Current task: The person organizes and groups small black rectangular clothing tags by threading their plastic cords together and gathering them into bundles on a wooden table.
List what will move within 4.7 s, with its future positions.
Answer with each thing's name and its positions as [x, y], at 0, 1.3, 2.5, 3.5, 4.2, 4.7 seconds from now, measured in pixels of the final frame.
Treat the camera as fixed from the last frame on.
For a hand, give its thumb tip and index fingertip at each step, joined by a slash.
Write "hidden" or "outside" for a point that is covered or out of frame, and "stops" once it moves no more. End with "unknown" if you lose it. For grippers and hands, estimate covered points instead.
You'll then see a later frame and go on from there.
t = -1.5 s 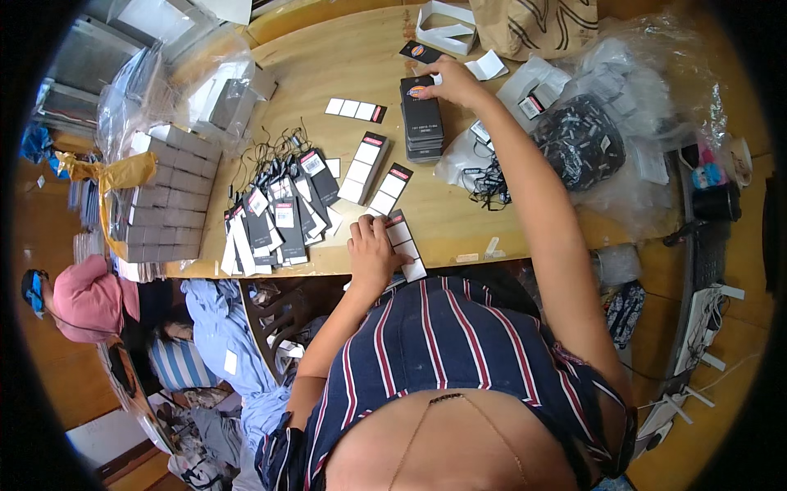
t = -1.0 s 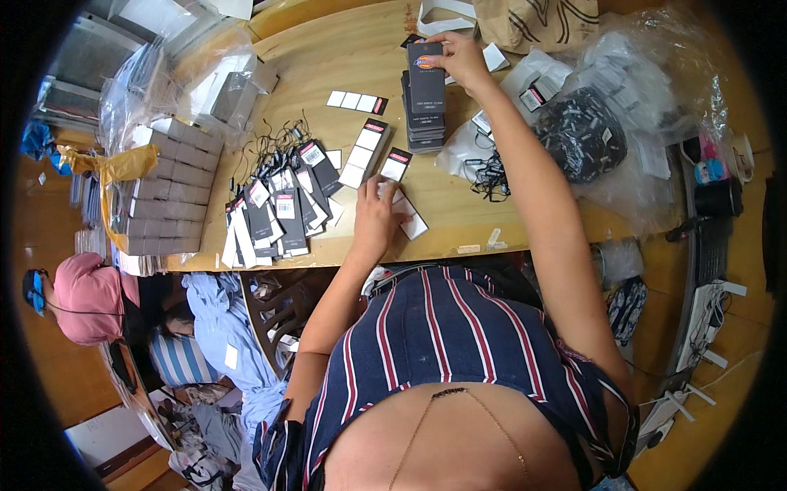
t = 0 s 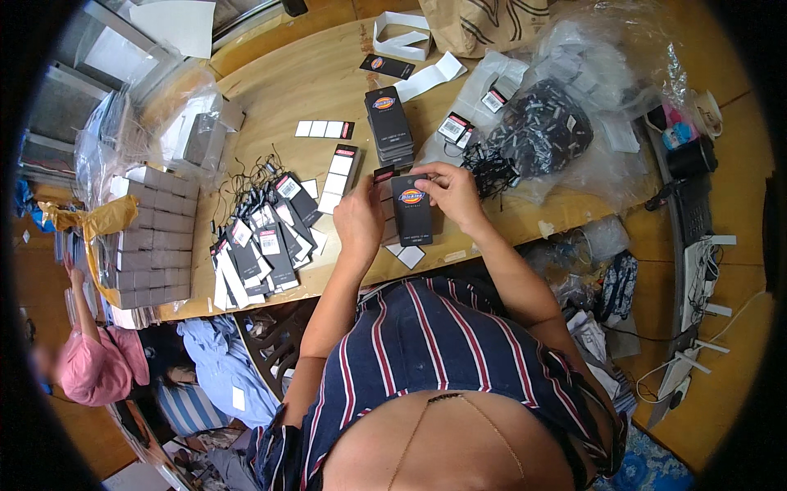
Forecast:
black logo hang tag: [413, 210] [404, 197] [389, 228] [362, 224] [360, 206] [374, 210]
white label strip with red end: [386, 206] hidden hidden [331, 204] hidden hidden
small barcode tag: [455, 128] [433, 163] [377, 211] [356, 193] [383, 191] [386, 197]
black cord with plastic lock: hidden hidden [436, 167] [403, 191] hidden hidden
left hand: [377, 188]/[371, 184] [390, 179]/[390, 174] [374, 201]/[377, 196] [350, 193]/[338, 184] [377, 202]/[367, 191] [385, 207]/[378, 198]
right hand: [418, 184]/[415, 173] [430, 146]/[429, 139] [446, 165]/[443, 163] [410, 185]/[396, 174] [412, 191]/[415, 189] [409, 195]/[417, 196]

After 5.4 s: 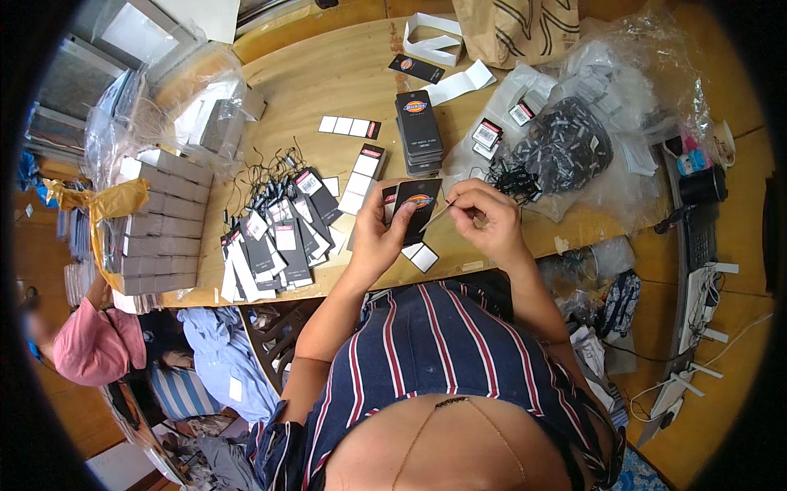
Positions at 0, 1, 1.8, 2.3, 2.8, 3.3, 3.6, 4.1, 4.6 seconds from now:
black logo hang tag: [414, 209] [441, 219] [435, 218] [451, 225] [424, 247] [410, 248] [406, 237] [418, 226] hidden
white label strip with red end: [390, 203] hidden hidden hidden [408, 261] [399, 244] [394, 233] hidden hidden
small barcode tag: [437, 215] hidden [452, 217] [462, 219] [437, 235] [427, 236] [410, 233] [423, 220] hidden
black cord with plastic lock: hidden hidden hidden hidden hidden [444, 221] [466, 221] [477, 202] [472, 201]
left hand: [416, 204]/[413, 184] [424, 232]/[442, 215] [426, 218]/[432, 209] [433, 237]/[449, 223] [426, 238]/[430, 232] [383, 198]/[388, 201] [371, 193]/[376, 192] [386, 197]/[388, 179] [440, 209]/[442, 189]
right hand: [456, 208]/[461, 207] [456, 220]/[465, 221] [449, 228]/[457, 222] [458, 232]/[463, 229] [434, 247]/[442, 240] [438, 236]/[438, 209] [451, 223]/[445, 210] [485, 206]/[478, 193] [473, 205]/[465, 195]

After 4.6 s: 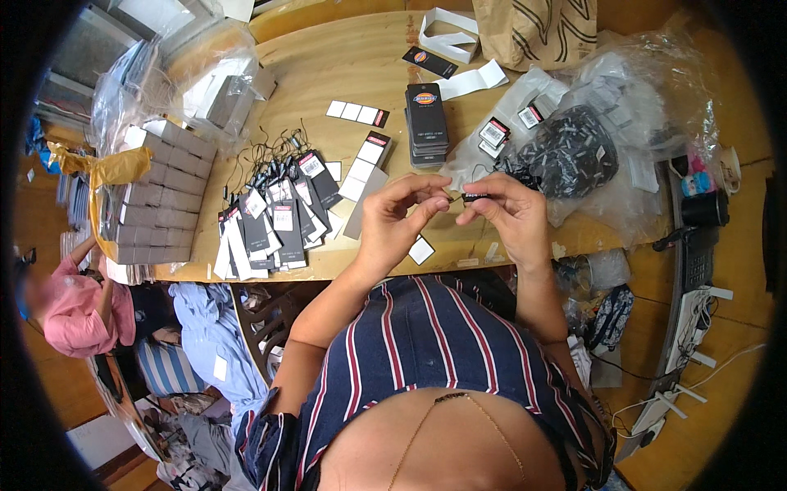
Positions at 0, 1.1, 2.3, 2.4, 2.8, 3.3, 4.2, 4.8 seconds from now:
black logo hang tag: hidden hidden [295, 237] [287, 229] [288, 214] stops
small barcode tag: hidden hidden [288, 229] [282, 214] [280, 196] stops
black cord with plastic lock: [473, 196] [448, 216] [288, 180] [281, 166] [282, 162] hidden hidden hidden
black logo hang tag: [427, 112] [427, 112] [427, 112] [427, 112] [427, 112] [427, 112] [426, 114] [425, 188]
white label strip with red end: hidden hidden [357, 204] [357, 204] [378, 195] [378, 174] [379, 166] [408, 204]
left hand: [441, 201]/[444, 182] [432, 213]/[438, 163] [286, 193]/[287, 178] [279, 176]/[280, 165] [377, 190]/[378, 175] [387, 153]/[388, 138] [357, 142]/[361, 139] [417, 170]/[413, 168]
right hand: [475, 200]/[467, 190] [456, 213]/[453, 209] [319, 121]/[320, 118] [329, 99]/[329, 92] [427, 198]/[428, 194] [512, 121]/[513, 116] [429, 85]/[428, 77] [499, 127]/[506, 120]

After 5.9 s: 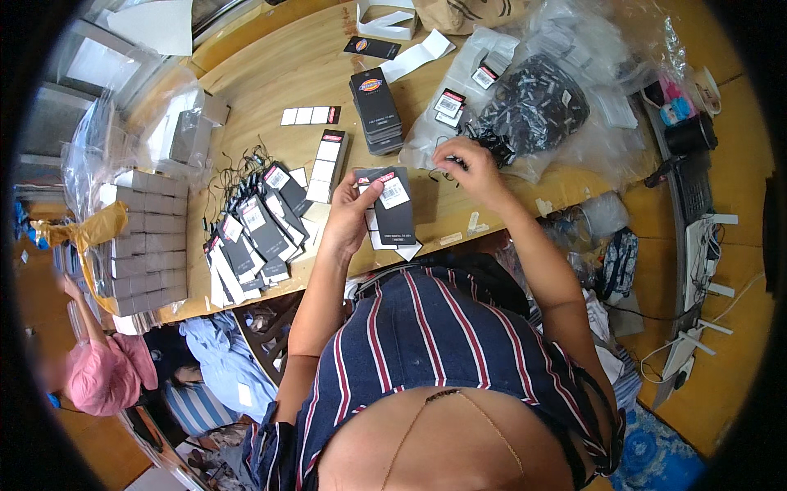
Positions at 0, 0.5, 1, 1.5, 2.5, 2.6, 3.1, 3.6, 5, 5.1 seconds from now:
black logo hang tag: [393, 210] [421, 204] [462, 187] [409, 232] [413, 221] [406, 219] [382, 218] [376, 220] [358, 219] [356, 216]
white label strip with red end: [371, 215] [397, 208] [445, 175] [395, 233] [384, 235] [377, 235] [356, 241] [352, 237] stops
small barcode tag: [392, 190] [424, 193] [470, 177] [413, 218] [411, 196] [401, 194] [369, 195] [367, 199] [343, 194] [340, 194]
black cord with plastic lock: [453, 163] [452, 167] [440, 179] [428, 192] hidden hidden hidden hidden [405, 162] [453, 149]
left hand: [381, 183]/[380, 175] [416, 185]/[418, 174] [464, 170]/[468, 161] [407, 203]/[418, 197] [390, 188]/[401, 188] [380, 188]/[391, 187] [353, 198]/[359, 193] [354, 196]/[357, 189] [332, 194]/[343, 183] [331, 193]/[339, 181]
right hand: [441, 173]/[438, 167] [444, 149]/[444, 145] [526, 88]/[515, 78] [471, 94]/[463, 94] [410, 199]/[393, 197] [412, 201]/[397, 199] [464, 167]/[463, 163] [465, 133]/[461, 127] [508, 118]/[499, 123] [523, 118]/[515, 122]

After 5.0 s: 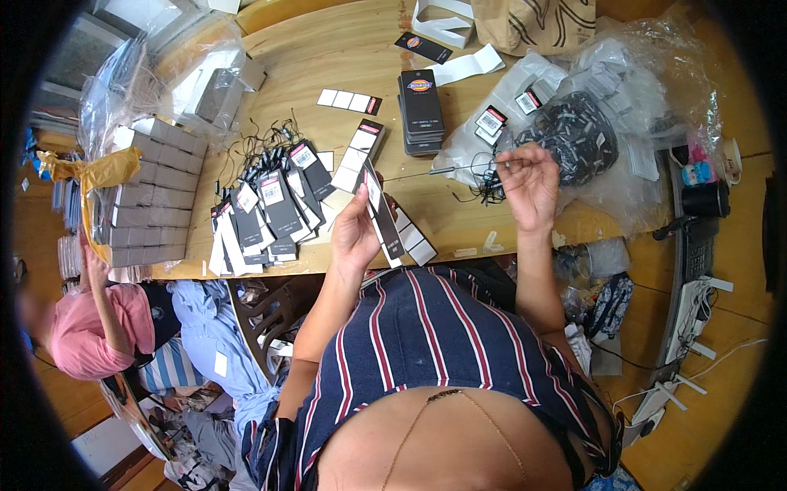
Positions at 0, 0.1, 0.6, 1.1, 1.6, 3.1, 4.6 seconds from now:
black logo hang tag: [382, 216] [380, 213] [404, 212] [388, 206] [402, 209] [414, 220] [397, 221]
white label strip with red end: [379, 231] [378, 230] [386, 230] [364, 198] hidden [404, 195] [383, 235]
small barcode tag: [373, 188] [369, 187] [392, 193] [415, 191] [425, 193] [426, 205] [406, 201]
black cord with plastic lock: [443, 171] [492, 169] hidden hidden hidden [448, 203] [479, 210]
left hand: [361, 186]/[373, 177] [359, 185]/[369, 174] [378, 187]/[385, 179] [407, 189]/[384, 178] [417, 204]/[413, 192] [406, 191]/[409, 187] [390, 191]/[393, 190]
right hand: [550, 151]/[541, 154] [564, 154]/[555, 157] [472, 177]/[467, 167] [427, 191]/[429, 188] [434, 195]/[437, 195] [438, 205]/[446, 201] [454, 207]/[455, 198]

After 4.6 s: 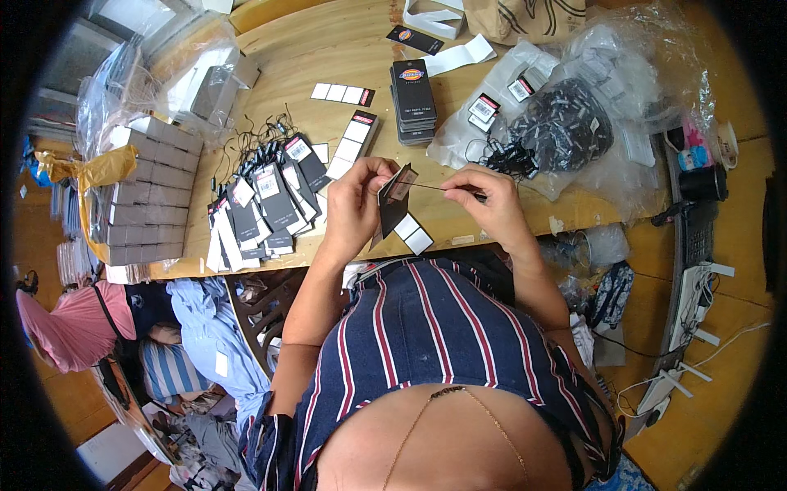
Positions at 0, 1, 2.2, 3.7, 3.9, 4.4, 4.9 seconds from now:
black logo hang tag: [392, 206] [427, 210] hidden hidden hidden [302, 238] [291, 222]
white label strip with red end: [379, 221] [408, 221] hidden hidden hidden hidden hidden
small barcode tag: [401, 187] [434, 193] hidden hidden hidden hidden [287, 206]
black cord with plastic lock: [475, 193] [479, 190] [474, 164] [381, 192] [367, 202] [309, 196] [273, 151]
left hand: [384, 177]/[387, 175] [419, 196]/[413, 187] [462, 176]/[453, 159] [370, 204]/[363, 167] [357, 211]/[354, 175] [320, 227]/[320, 205] [258, 209]/[241, 193]
right hand: [449, 191]/[450, 182] [457, 199]/[445, 165] [486, 152]/[472, 151] [381, 167]/[383, 182] [368, 177]/[370, 191] [304, 177]/[309, 184] [281, 134]/[274, 127]

